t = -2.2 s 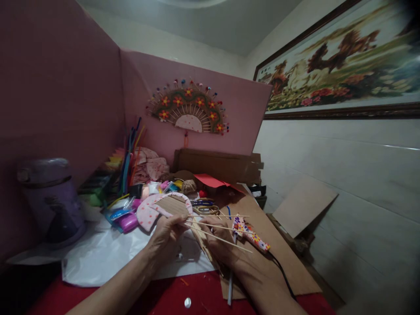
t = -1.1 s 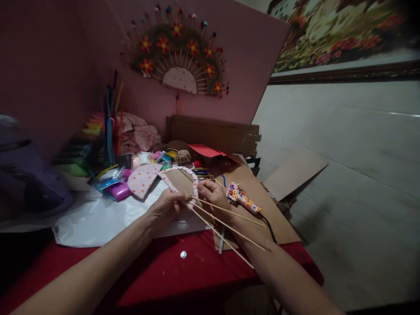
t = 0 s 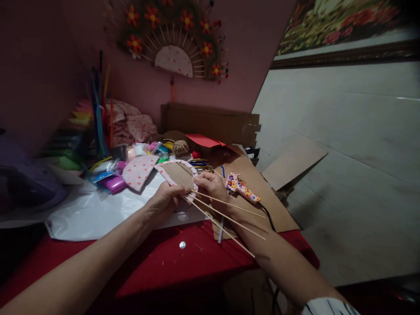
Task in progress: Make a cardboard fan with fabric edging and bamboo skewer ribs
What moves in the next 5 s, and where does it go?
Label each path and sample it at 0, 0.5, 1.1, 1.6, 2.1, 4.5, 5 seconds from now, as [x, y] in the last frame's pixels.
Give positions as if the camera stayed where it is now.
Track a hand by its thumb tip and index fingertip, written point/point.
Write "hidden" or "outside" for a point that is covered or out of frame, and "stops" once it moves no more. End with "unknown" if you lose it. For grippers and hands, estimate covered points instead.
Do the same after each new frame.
cardboard semicircle with pink fabric edging and skewer ribs: [178, 174] [178, 174] [169, 168] [166, 163] [178, 168] [189, 165] [178, 172]
left hand: [192, 190]/[193, 179] [191, 190]/[193, 172] [181, 180]/[178, 172] [179, 171]/[180, 171] [188, 175]/[192, 176] [189, 185]/[187, 182] [193, 184]/[195, 183]
right hand: [194, 178]/[199, 186] [193, 178]/[199, 186] [197, 171]/[192, 172] [201, 167]/[197, 177] [197, 174]/[197, 182] [203, 170]/[206, 178] [196, 177]/[201, 185]

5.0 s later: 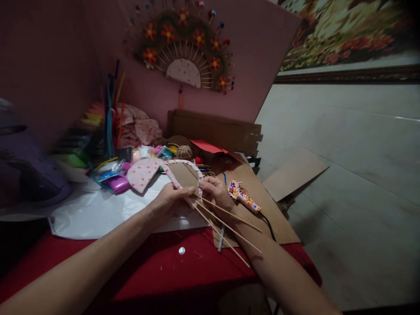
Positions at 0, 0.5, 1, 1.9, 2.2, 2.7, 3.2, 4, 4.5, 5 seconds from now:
cardboard semicircle with pink fabric edging and skewer ribs: [183, 176] [181, 179] [181, 180] [184, 179] [185, 178] [185, 179] [185, 177] [182, 180] [181, 184] [168, 166]
left hand: [197, 189]/[199, 188] [198, 194]/[200, 184] [199, 194]/[199, 182] [200, 197]/[203, 188] [196, 196]/[201, 190] [195, 198]/[197, 195] [191, 189]/[195, 184] [191, 196]/[196, 186] [191, 198]/[197, 190] [180, 178]/[181, 167]

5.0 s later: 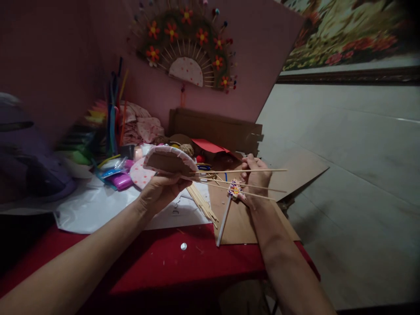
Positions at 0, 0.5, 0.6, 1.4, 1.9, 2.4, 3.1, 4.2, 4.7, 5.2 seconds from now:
cardboard semicircle with pink fabric edging and skewer ribs: [171, 163] [164, 157] [162, 156] [172, 162] [176, 163] stops
floral patterned hot glue gun: [238, 191] [239, 191] [238, 191] [243, 200] [227, 189] stops
left hand: [183, 175]/[184, 164] [175, 167]/[173, 154] [173, 166]/[171, 154] [187, 175]/[188, 169] [191, 175]/[193, 175] [191, 177]/[193, 174] [191, 177]/[194, 176] [190, 174]/[191, 176] stops
right hand: [247, 155]/[244, 161] [245, 202]/[240, 190] [245, 198]/[241, 187] [235, 212]/[228, 216] [219, 200]/[219, 210] [217, 199]/[219, 212] [215, 199]/[214, 209] [219, 199]/[214, 204] stops

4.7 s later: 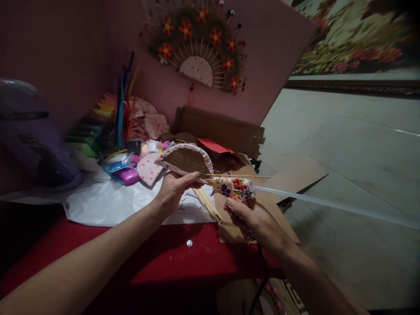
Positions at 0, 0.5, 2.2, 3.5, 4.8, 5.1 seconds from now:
cardboard semicircle with pink fabric edging and skewer ribs: [186, 161] [186, 161] [169, 152] [181, 157] [183, 161] [184, 162]
floral patterned hot glue gun: [236, 189] [237, 189] [258, 195] [249, 191] stops
left hand: [200, 173]/[202, 173] [200, 172]/[201, 174] [185, 159]/[184, 160] [194, 167]/[196, 166] [196, 170]/[200, 169] [197, 172]/[200, 171]
right hand: [228, 198]/[221, 204] [229, 198]/[223, 203] [258, 202]/[254, 194] [204, 183]/[202, 177] [213, 184]/[212, 181] [220, 178]/[220, 179]

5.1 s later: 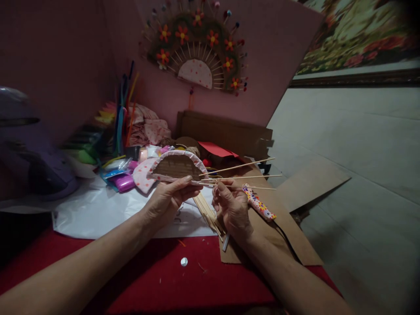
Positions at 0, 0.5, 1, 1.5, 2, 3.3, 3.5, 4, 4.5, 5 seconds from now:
cardboard semicircle with pink fabric edging and skewer ribs: [178, 167] [180, 170] [179, 172] [179, 173] [180, 173] [179, 173] [180, 172] [177, 171] [177, 177] [178, 178]
right hand: [218, 184]/[219, 185] [215, 185]/[218, 187] [214, 184]/[218, 187] [213, 185]/[217, 188] [214, 185]/[217, 188] [214, 184]/[218, 188] [214, 186]/[217, 188] [220, 185]/[214, 190] [220, 186]/[216, 197] [214, 188]/[212, 199]

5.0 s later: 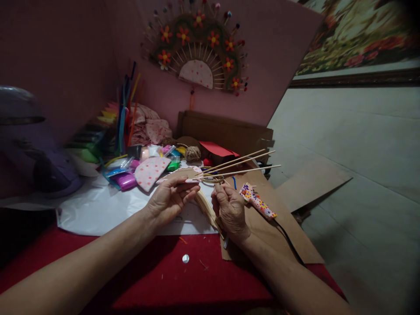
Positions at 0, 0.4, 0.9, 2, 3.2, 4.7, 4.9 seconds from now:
cardboard semicircle with pink fabric edging and skewer ribs: [179, 176] [182, 166] [183, 175] [180, 170] stops
left hand: [188, 180]/[189, 175] [196, 180]/[203, 177] [199, 187]/[203, 178] [198, 182]/[197, 178] stops
right hand: [216, 186]/[213, 197] [213, 185]/[211, 190] [212, 186]/[210, 194] [206, 196]/[211, 194] [204, 197]/[209, 198] [207, 195]/[209, 193] [208, 195]/[209, 201]

